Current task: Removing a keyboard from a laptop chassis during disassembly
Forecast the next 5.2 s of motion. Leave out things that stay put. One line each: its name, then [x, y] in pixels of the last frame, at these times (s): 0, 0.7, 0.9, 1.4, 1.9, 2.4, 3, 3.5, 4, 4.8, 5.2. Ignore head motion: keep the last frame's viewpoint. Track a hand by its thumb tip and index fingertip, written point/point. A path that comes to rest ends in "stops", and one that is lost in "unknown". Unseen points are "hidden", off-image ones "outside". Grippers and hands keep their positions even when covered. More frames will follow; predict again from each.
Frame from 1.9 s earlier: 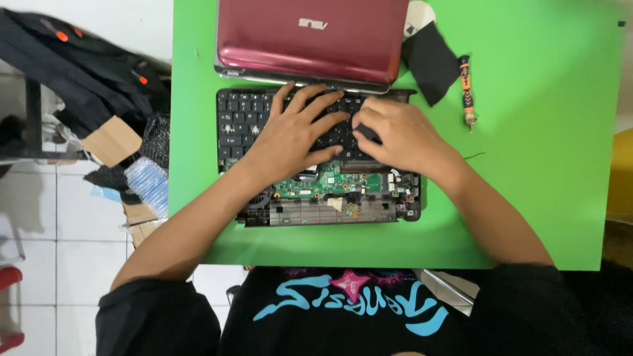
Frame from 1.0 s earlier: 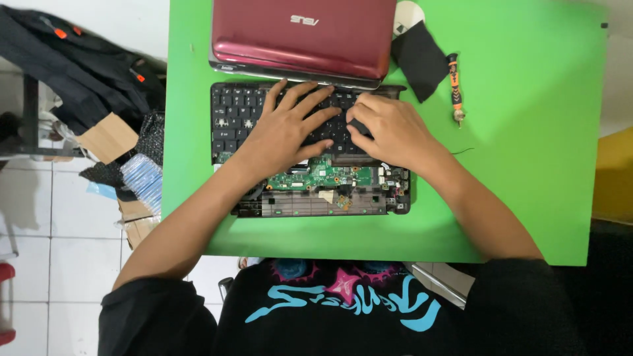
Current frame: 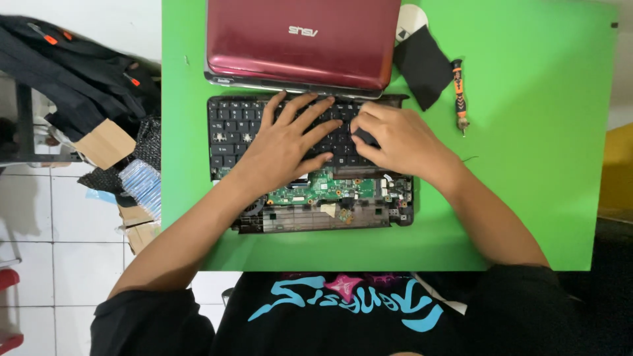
small wadded black cloth: [366, 137] [370, 137] [370, 139] [373, 134] [373, 135] [370, 142] [374, 138] [376, 134] [382, 137] [386, 142] [386, 143]
left hand: [331, 156]/[336, 123] [331, 154]/[337, 123] [331, 155]/[337, 123] [332, 155]/[338, 131] [335, 170]/[337, 130] [333, 168]/[337, 132] [332, 167]/[339, 131] [333, 167]/[338, 134] [334, 165]/[338, 142] stops
right hand: [355, 140]/[361, 132] [356, 140]/[368, 132] [357, 142]/[367, 135] [361, 137]/[372, 129] [361, 137]/[372, 130] [360, 147]/[369, 137] [363, 144]/[373, 133] [363, 136]/[376, 128] [370, 142]/[374, 131] [375, 138]/[375, 131] [373, 136]/[374, 131]

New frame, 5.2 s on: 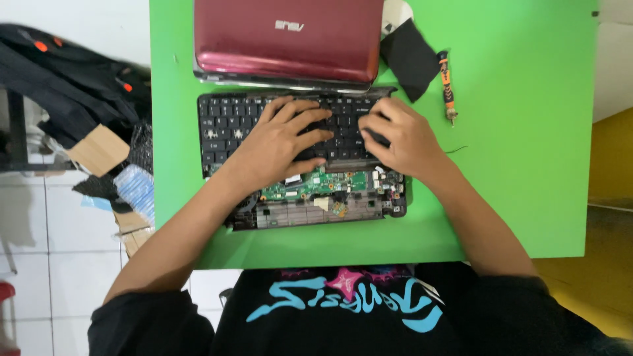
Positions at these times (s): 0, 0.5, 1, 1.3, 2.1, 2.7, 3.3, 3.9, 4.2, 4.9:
small wadded black cloth: [376, 136] [386, 133] [387, 135] [389, 131] [394, 136] [389, 140] [392, 143] [386, 148] [388, 147] [381, 143]
right hand: [362, 130]/[363, 125] [371, 130]/[370, 124] [376, 133]/[377, 127] [377, 127]/[376, 122] [383, 136]/[385, 130] [376, 138]/[377, 132] [379, 144]/[381, 138] [373, 147]/[376, 141] [375, 148]/[376, 142] [368, 142]/[366, 135]

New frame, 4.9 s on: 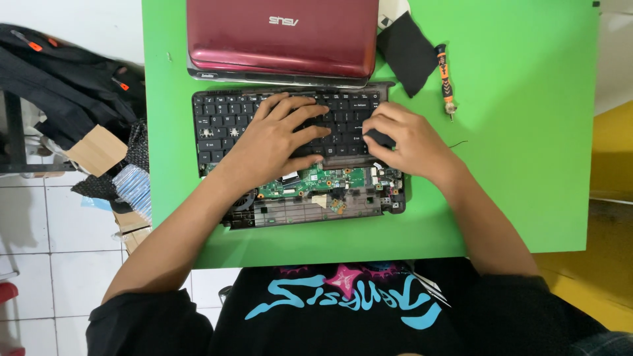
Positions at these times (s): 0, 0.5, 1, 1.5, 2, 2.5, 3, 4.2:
small wadded black cloth: [380, 138] [378, 142] [376, 136] [364, 142] [361, 140] [360, 142] [358, 135] [356, 143]
left hand: [321, 156]/[323, 136] [322, 156]/[323, 135] [305, 159]/[306, 108] [304, 161]/[304, 110] [304, 161]/[305, 111] [306, 162]/[310, 109] [307, 161]/[309, 107] [316, 159]/[318, 116]
right hand: [366, 138]/[365, 130] [362, 140]/[363, 133] [361, 133]/[362, 128] [348, 141]/[349, 136] [345, 141]/[348, 137] [346, 143]/[349, 139] [344, 136]/[349, 130] [344, 145]/[346, 138]

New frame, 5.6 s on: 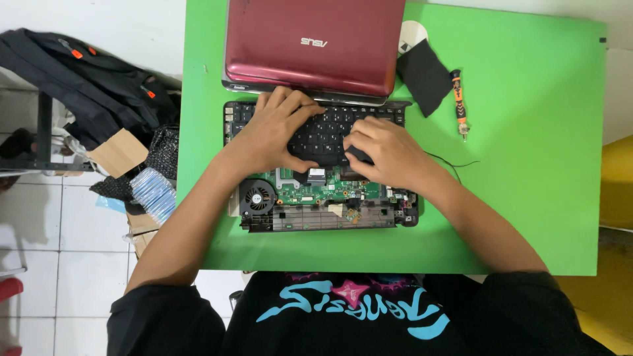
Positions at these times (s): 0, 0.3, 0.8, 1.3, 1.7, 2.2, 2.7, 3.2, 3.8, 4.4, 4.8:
small wadded black cloth: [359, 155] [356, 145] [359, 150] [349, 146] [347, 149] [348, 153] [348, 150] [347, 150] [336, 155] [332, 154] [327, 155]
right hand: [347, 155]/[351, 148] [345, 144]/[353, 140] [348, 153]/[356, 147] [338, 146]/[342, 140] [335, 147]/[339, 143] [337, 153]/[340, 149] [336, 149]/[340, 143] [336, 150]/[338, 144] [324, 156]/[327, 149] [322, 152]/[325, 147] [317, 155]/[319, 148]

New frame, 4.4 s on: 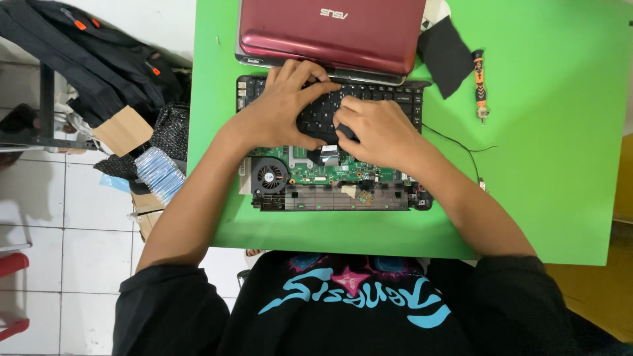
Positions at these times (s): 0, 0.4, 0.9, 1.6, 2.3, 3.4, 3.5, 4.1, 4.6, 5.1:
small wadded black cloth: [347, 133] [343, 134] [343, 134] [349, 123] [357, 110] [341, 133] stops
left hand: [323, 144]/[340, 88] [325, 147]/[340, 89] [322, 145]/[339, 88] [326, 147]/[337, 90] [306, 69]/[291, 78] [322, 123]/[323, 104] [322, 125]/[324, 104] [318, 144]/[327, 102] stops
right hand: [338, 130]/[341, 125] [332, 134]/[334, 126] [333, 136]/[331, 128] [336, 126]/[334, 121] [343, 119]/[337, 97] [330, 135]/[330, 129] stops

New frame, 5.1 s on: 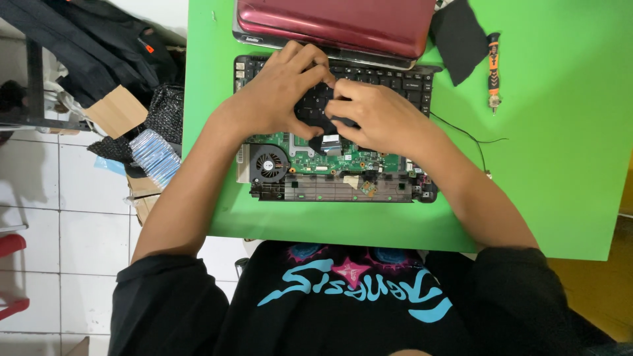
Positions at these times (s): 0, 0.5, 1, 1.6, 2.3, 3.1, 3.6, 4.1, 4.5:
black laptop keyboard: [337, 98] [336, 99] [337, 99] [342, 98] [361, 100] stops
small wadded black cloth: [345, 122] [352, 111] [351, 113] [361, 111] [366, 107] [367, 110] [363, 122] [363, 122] [359, 111]
left hand: [319, 130]/[331, 86] [322, 132]/[334, 71] [316, 140]/[334, 66] [328, 111]/[342, 60] [346, 128]/[353, 77] [344, 134]/[349, 77] stops
right hand: [334, 124]/[336, 117] [341, 112]/[341, 103] [342, 112]/[343, 106] [349, 114]/[349, 107] [354, 111]/[354, 103] [356, 114]/[356, 107] [354, 124]/[356, 119] [354, 122]/[357, 117] [349, 111]/[352, 104]

